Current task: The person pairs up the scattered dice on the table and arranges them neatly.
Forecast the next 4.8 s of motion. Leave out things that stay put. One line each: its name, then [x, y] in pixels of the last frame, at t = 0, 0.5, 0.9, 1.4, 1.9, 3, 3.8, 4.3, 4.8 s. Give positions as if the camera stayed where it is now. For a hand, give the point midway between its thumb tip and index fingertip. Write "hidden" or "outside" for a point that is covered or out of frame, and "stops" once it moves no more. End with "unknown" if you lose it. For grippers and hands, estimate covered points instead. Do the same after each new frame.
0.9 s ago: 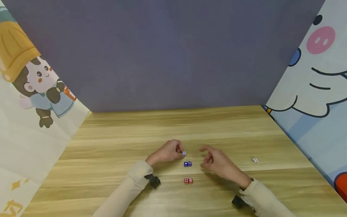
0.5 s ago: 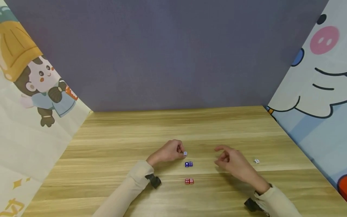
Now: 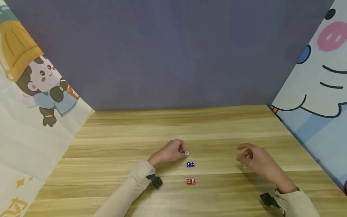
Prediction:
small white die: [261, 162] [261, 162] [261, 162] [262, 161] [262, 160] [248, 157] [213, 150] [196, 152] [191, 153]
right hand: [239, 155] [259, 160] [262, 165] [264, 165] [265, 164] [251, 161] [215, 154] [199, 155] [193, 156]

